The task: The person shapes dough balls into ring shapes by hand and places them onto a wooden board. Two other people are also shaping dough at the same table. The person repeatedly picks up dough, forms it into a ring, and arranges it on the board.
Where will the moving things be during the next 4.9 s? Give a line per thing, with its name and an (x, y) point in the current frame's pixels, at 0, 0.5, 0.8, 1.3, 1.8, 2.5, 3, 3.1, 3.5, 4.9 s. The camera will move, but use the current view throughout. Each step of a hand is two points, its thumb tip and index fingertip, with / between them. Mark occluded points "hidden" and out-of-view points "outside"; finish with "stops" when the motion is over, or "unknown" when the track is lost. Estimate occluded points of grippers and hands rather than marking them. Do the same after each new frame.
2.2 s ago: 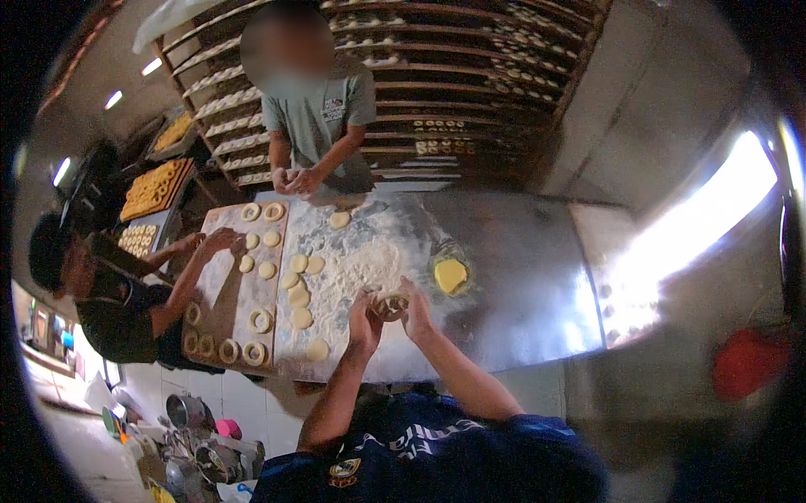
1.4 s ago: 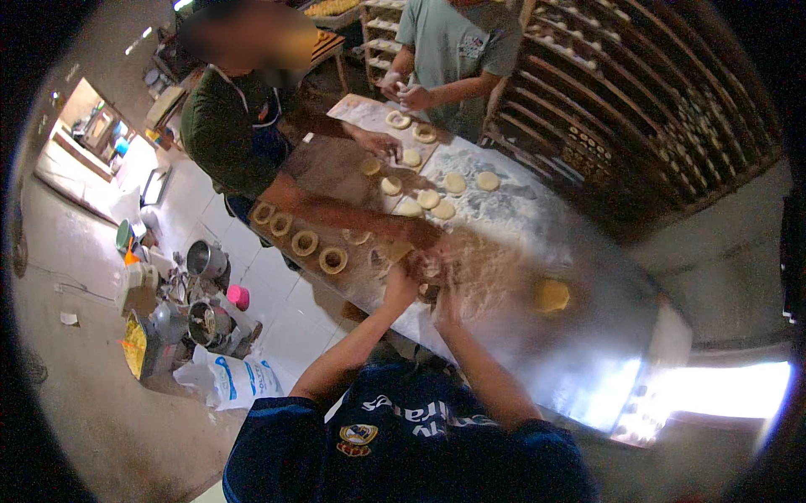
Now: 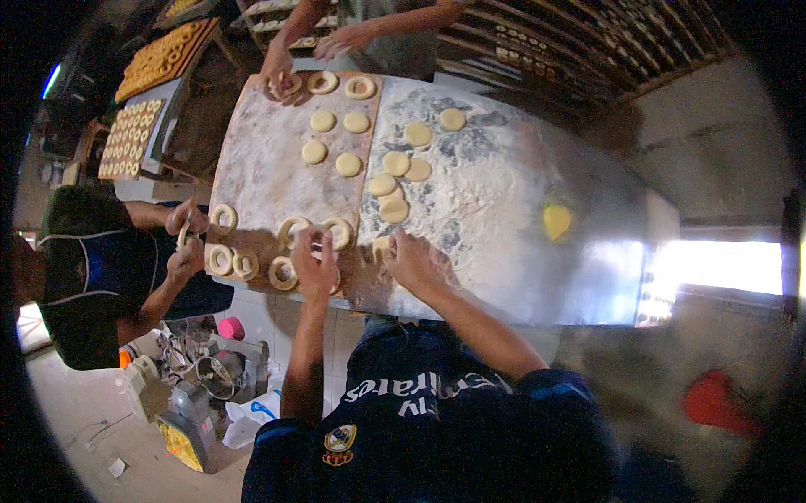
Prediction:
pale dough piece: (383, 249) (471, 245) (514, 252) (485, 262) (408, 245) (342, 198) stops
pale dough piece: (410, 281) (410, 281) (410, 281) (410, 281) (410, 281) (410, 281) (410, 281) (407, 277) (466, 251) (396, 243)
left hand: (327, 236)/(322, 232) (473, 246)/(466, 241) (501, 246)/(506, 233) (474, 225)/(467, 228) (385, 230)/(395, 234) (327, 194)/(324, 180) (342, 217)/(335, 215) (368, 240)/(361, 240) (463, 257)/(459, 247) (371, 224)/(382, 231)
right hand: (384, 252)/(397, 243) (472, 241)/(484, 233) (520, 222)/(509, 239) (504, 228)/(488, 251) (419, 227)/(416, 234) (419, 196)/(426, 193) (415, 283)/(415, 266) (410, 286)/(412, 267) (463, 255)/(475, 240) (404, 221)/(398, 237)

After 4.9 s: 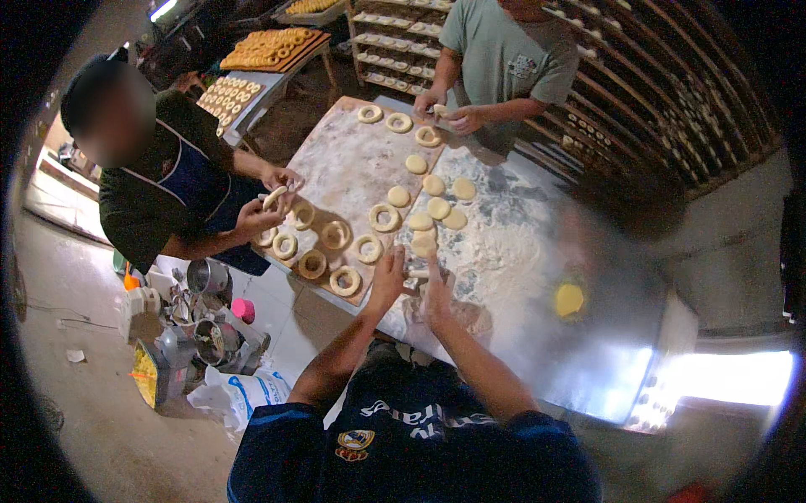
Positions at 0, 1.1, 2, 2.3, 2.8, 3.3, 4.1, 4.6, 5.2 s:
pale dough piece: (417, 273) (358, 211) stops
pale dough piece: (398, 196) (398, 199) (471, 275) (501, 288) (513, 308) (483, 300) (350, 207) (329, 196) (326, 190)
pale dough piece: (423, 246) (423, 246) (423, 246) (423, 246) (423, 246) (423, 246) (423, 246) (423, 246) (416, 268)
left hand: (401, 248)/(409, 260) (347, 202)/(344, 193) (461, 272)/(459, 266) (500, 290)/(498, 284) (523, 291)/(519, 285) (474, 265)/(480, 280) (346, 214)/(344, 207) (320, 194)/(320, 184) (378, 228)/(375, 224)
right hand: (430, 257)/(421, 271) (402, 201)/(417, 192) (468, 280)/(482, 277) (506, 288)/(517, 289) (533, 290)/(515, 291) (510, 282)/(493, 295) (354, 206)/(361, 210) (384, 218)/(391, 216) (415, 269)/(428, 259)

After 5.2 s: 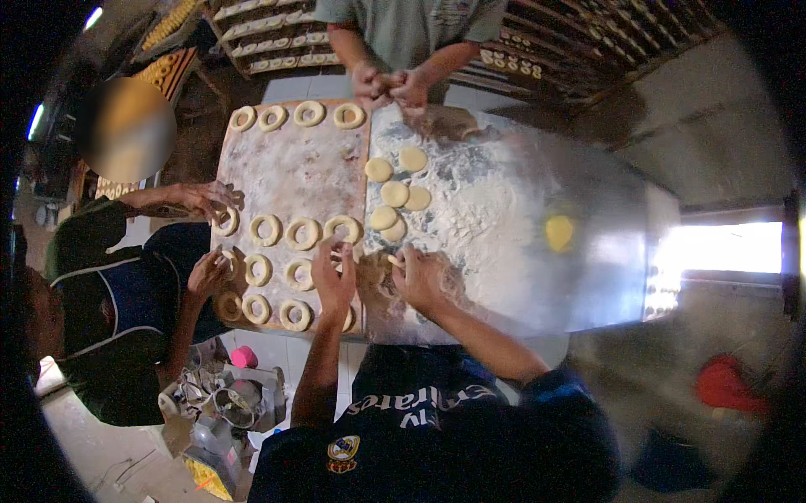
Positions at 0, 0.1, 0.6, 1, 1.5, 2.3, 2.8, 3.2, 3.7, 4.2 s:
pale dough piece: (397, 262) (416, 265) (497, 257) (520, 265) (470, 268) (365, 219) (349, 186) stops
pale dough piece: (417, 197) (417, 197) (417, 197) (417, 197) (417, 197) (417, 197) (417, 197) (417, 194) (450, 243) (517, 267)
left hand: (342, 246)/(336, 241) (380, 255)/(375, 254) (506, 264)/(501, 259) (516, 261)/(522, 246) (471, 250)/(458, 243) (359, 224)/(354, 211) (337, 183)/(332, 169) (333, 178)/(324, 170) (444, 246)/(445, 240) (502, 265)/(512, 248)
right hand: (396, 264)/(404, 247) (418, 268)/(430, 255) (500, 266)/(512, 259) (536, 248)/(528, 255) (492, 245)/(467, 252) (365, 212)/(375, 206) (421, 215)/(429, 209) (417, 196)/(425, 187) (451, 247)/(463, 239) (512, 236)/(506, 238)

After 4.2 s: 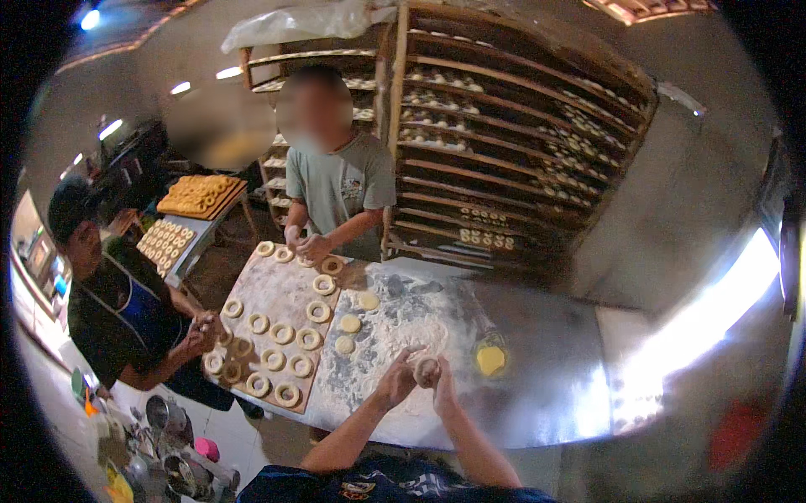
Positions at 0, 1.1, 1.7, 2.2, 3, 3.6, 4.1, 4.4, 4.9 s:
pale dough piece: (427, 371) (336, 355) (296, 308) stops
pale dough piece: (350, 323) (350, 323) (350, 323) (349, 326) (415, 361) (397, 367) (338, 360) (298, 330) (271, 302)
left hand: (409, 364)/(421, 355) (330, 351)/(337, 357) (284, 308)/(284, 304) (303, 319)/(298, 315) (409, 357)/(406, 349) (367, 346)/(383, 361) (323, 343)/(325, 349) (293, 329)/(292, 325) (266, 304)/(261, 300)
right hand: (436, 358)/(432, 361) (343, 350)/(340, 348) (327, 308)/(332, 304) (352, 330)/(355, 319) (419, 362)/(421, 358) (415, 349)/(406, 365) (348, 343)/(342, 358) (303, 321)/(307, 328) (317, 313)/(324, 307)

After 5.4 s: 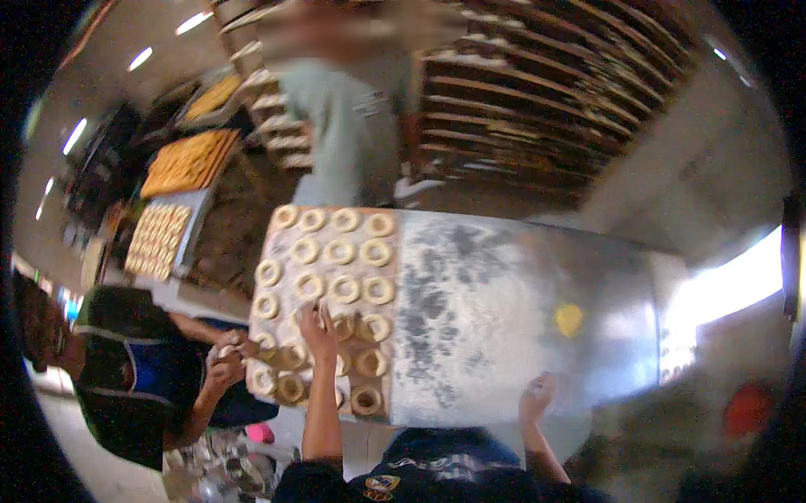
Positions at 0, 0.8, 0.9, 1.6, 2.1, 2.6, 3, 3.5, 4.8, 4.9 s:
left hand: (327, 310)/(320, 306) (462, 390)/(443, 379) (463, 392)/(443, 382) outside outside outside outside/(411, 499) (414, 423)/(407, 418) (390, 445)/(389, 443) (394, 451)/(395, 448)
right hand: (536, 378)/(540, 376) (555, 387)/(565, 380) (555, 387)/(565, 380) (544, 441)/(555, 427) (540, 446)/(541, 441) (480, 447)/(480, 438) (530, 381)/(543, 368) (532, 383)/(541, 372) (529, 378)/(540, 366) (527, 378)/(534, 367)

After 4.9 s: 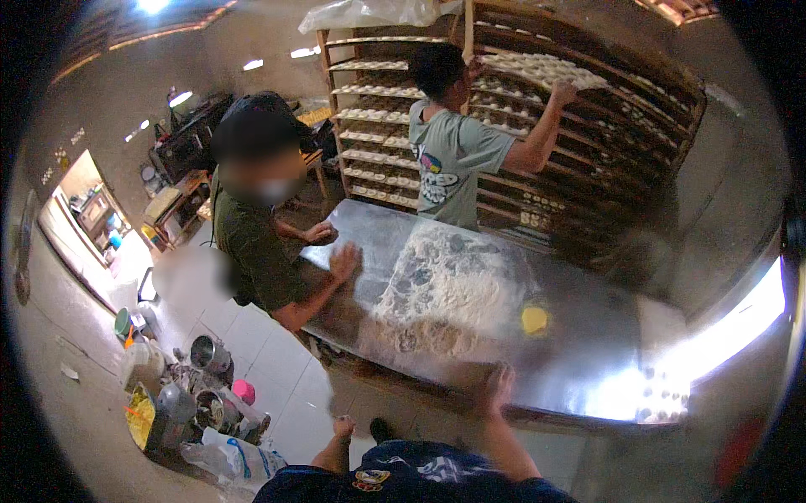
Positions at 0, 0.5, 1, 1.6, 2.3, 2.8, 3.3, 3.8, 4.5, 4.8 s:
left hand: (351, 409)/(353, 409) (376, 449)/(374, 444) (367, 455)/(362, 455) (380, 458)/(374, 451) (330, 475)/(331, 477) (338, 475)/(335, 473) (340, 445)/(336, 440) (352, 436)/(350, 433) (355, 431)/(354, 428) (364, 489)/(360, 487)
right hand: (491, 374)/(499, 364) (472, 373)/(484, 362) (473, 372)/(489, 359) (479, 370)/(493, 359) (487, 366)/(495, 361) (337, 364)/(339, 340) (379, 300)/(392, 295) (492, 321)/(489, 318) (504, 366)/(510, 358) (516, 376)/(527, 366)

